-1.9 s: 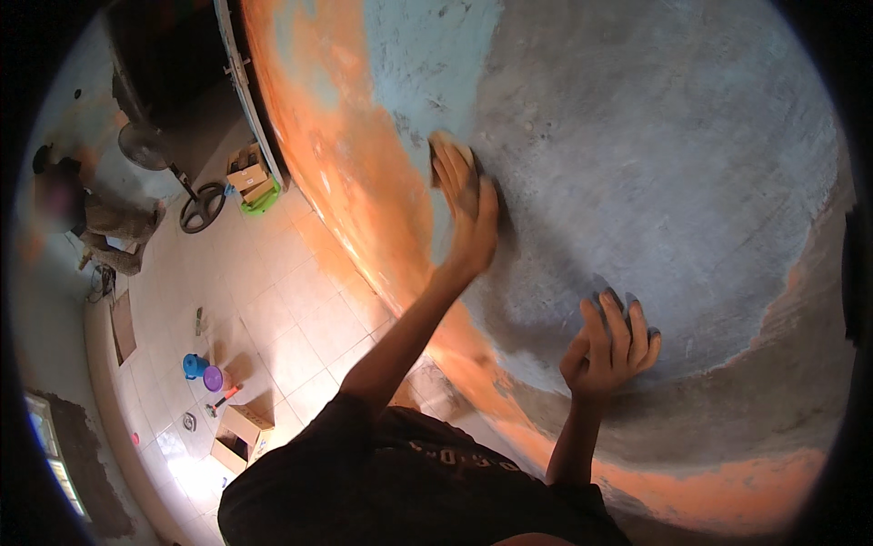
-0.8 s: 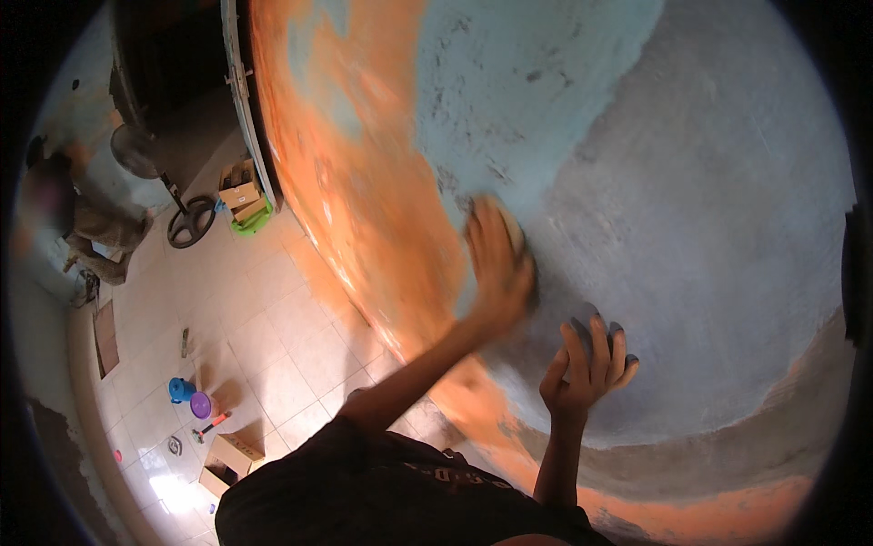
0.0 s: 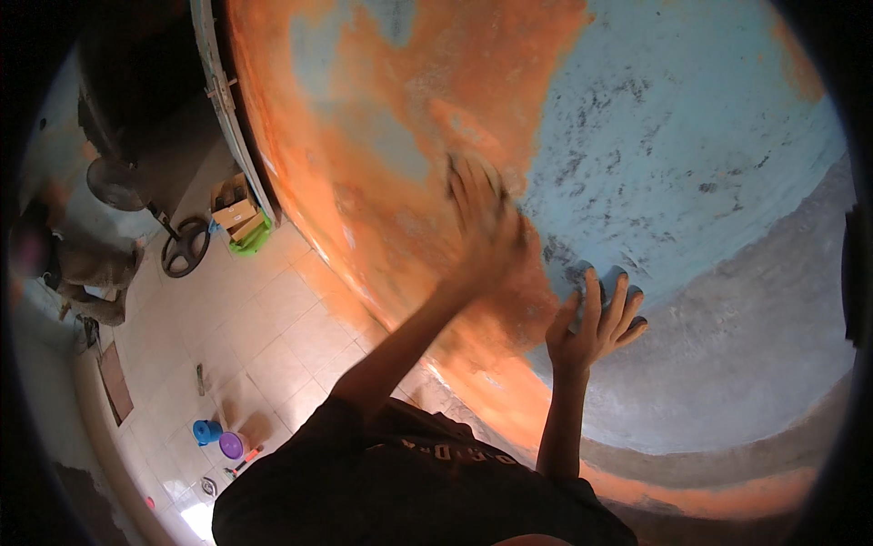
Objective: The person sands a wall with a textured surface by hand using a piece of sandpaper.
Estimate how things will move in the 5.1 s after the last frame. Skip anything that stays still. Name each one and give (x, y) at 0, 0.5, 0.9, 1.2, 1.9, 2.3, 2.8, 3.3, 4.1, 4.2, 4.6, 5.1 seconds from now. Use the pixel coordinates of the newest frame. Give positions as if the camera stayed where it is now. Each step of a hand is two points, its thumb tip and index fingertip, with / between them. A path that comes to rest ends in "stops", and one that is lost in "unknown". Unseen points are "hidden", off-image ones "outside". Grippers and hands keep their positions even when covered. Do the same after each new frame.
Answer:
folded tan sandpaper sheet: (472, 177) (484, 169) (454, 160) (485, 252) (423, 184) (386, 151) (360, 91) (359, 89) (393, 147) (400, 149) (407, 163) (402, 118)
left hand: (530, 244)/(520, 207) (534, 255)/(525, 219) (527, 222)/(487, 178) (529, 276)/(507, 236) (447, 193)/(429, 165) (408, 159)/(394, 131) (388, 124)/(378, 96) (379, 114)/(375, 93) (413, 168)/(408, 139) (415, 168)/(410, 144) (433, 191)/(425, 159) (443, 169)/(427, 134)
right hand: (577, 295)/(587, 273) (595, 311)/(619, 289) (567, 309)/(583, 283) (559, 311)/(573, 289) (478, 204)/(488, 176) (458, 187)/(472, 161) (455, 181)/(469, 158) (442, 181)/(446, 157) (437, 196)/(446, 167) (437, 196)/(447, 168) (456, 196)/(468, 169) (480, 222)/(490, 193)

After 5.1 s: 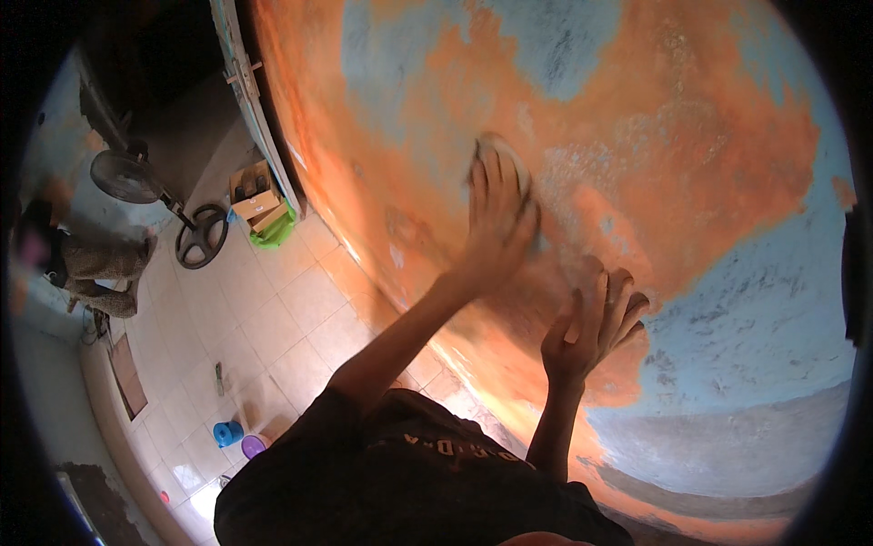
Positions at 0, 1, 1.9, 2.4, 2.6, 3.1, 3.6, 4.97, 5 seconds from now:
folded tan sandpaper sheet: (499, 161) (409, 144) (343, 37) (344, 22) (370, 75) (419, 56) (410, 105) (418, 87) (421, 92)
left hand: (544, 234)/(529, 188) (423, 163)/(417, 131) (366, 52)/(354, 28) (364, 49)/(356, 25) (383, 96)/(377, 64) (342, 94)/(399, 55) (315, 62)/(345, 51) (356, 95)/(375, 70) (356, 96)/(376, 70)
right hand: (580, 305)/(597, 278) (464, 191)/(480, 159) (432, 172)/(438, 139) (429, 173)/(435, 139) (422, 173)/(430, 140) (400, 127)/(404, 90) (392, 122)/(402, 85) (409, 88)/(431, 67) (404, 94)/(424, 73)

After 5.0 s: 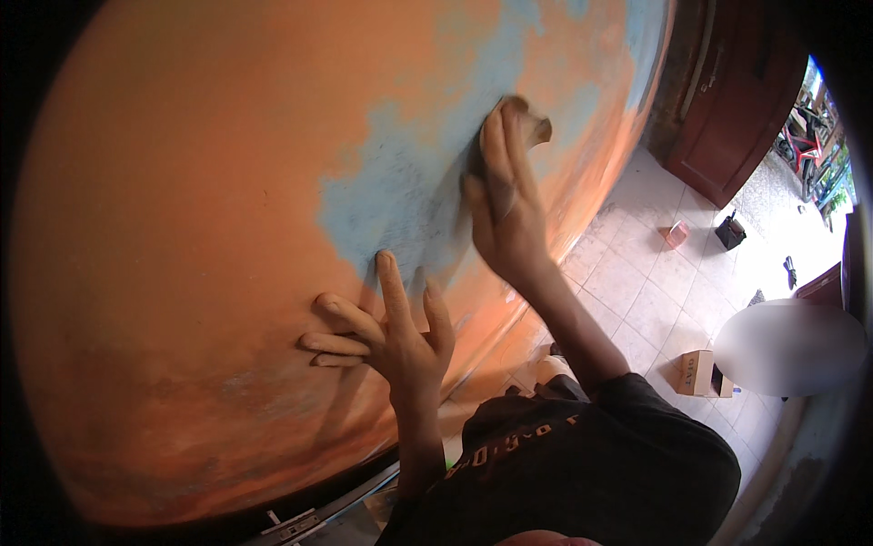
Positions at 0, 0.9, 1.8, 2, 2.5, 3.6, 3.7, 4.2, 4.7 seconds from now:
folded tan sandpaper sheet: (513, 138) (492, 186) (573, 127) (605, 96) (591, 110) (614, 125) (621, 121) (612, 148) (622, 129)
left hand: (425, 288)/(384, 258) (419, 272)/(355, 250) (550, 193)/(506, 162) (563, 175)/(534, 138) (585, 160)/(566, 128) (607, 138)/(590, 111) (609, 140)/(588, 114) (606, 149)/(592, 123) (613, 150)/(601, 128)
right hand: (466, 189)/(486, 130) (499, 203)/(484, 164) (567, 159)/(560, 123) (574, 139)/(576, 99) (591, 131)/(588, 103) (617, 135)/(612, 118) (614, 140)/(610, 122) (615, 161)/(615, 140) (614, 136)/(619, 124)

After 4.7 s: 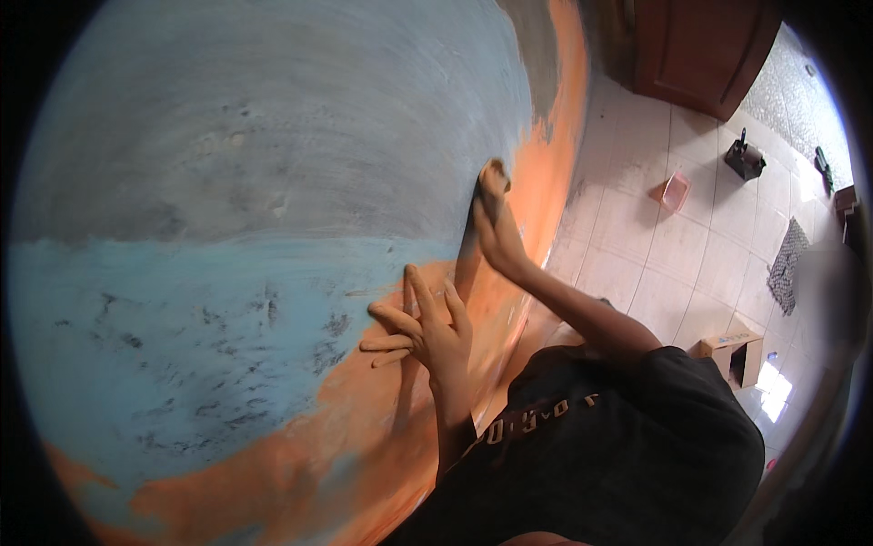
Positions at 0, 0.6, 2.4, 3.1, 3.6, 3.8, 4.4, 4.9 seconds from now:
folded tan sandpaper sheet: (491, 183) (506, 128) (463, 92) outside (287, 414) (178, 377) (325, 432) (301, 435)
left hand: (446, 286)/(409, 270) (471, 257)/(440, 237) (463, 188)/(406, 187) (371, 387)/(321, 401) (371, 474)/(338, 474) (374, 479)/(344, 483) (406, 431)/(375, 451) (410, 433)/(379, 449)
right hand: (476, 210)/(485, 173) (489, 154)/(503, 124) (456, 128)/(426, 78) (276, 30)/outside (336, 377)/(271, 417) (289, 410)/(221, 451) (357, 447)/(306, 460) (352, 450)/(295, 461)

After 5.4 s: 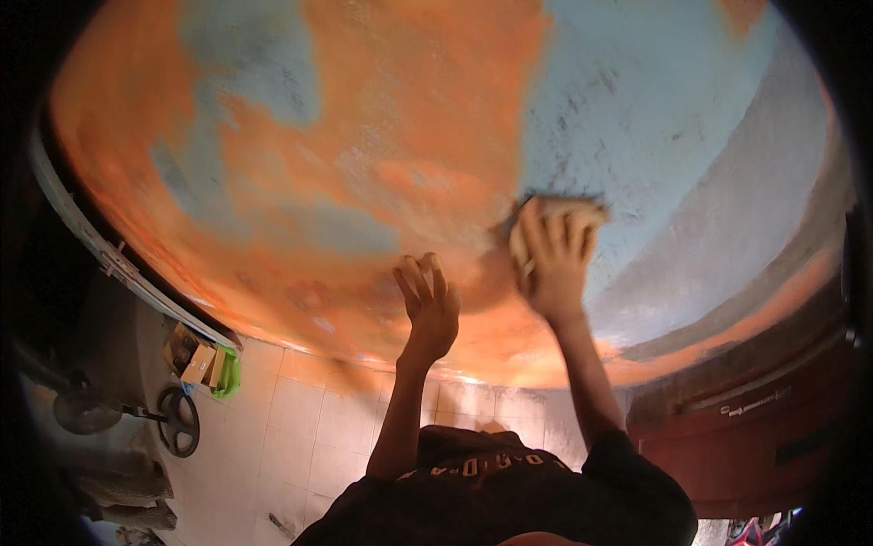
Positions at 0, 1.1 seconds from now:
folded tan sandpaper sheet: (555, 222) (560, 243)
left hand: (455, 294)/(442, 261) (587, 289)/(561, 261)
right hand: (520, 257)/(524, 211) (573, 289)/(552, 274)

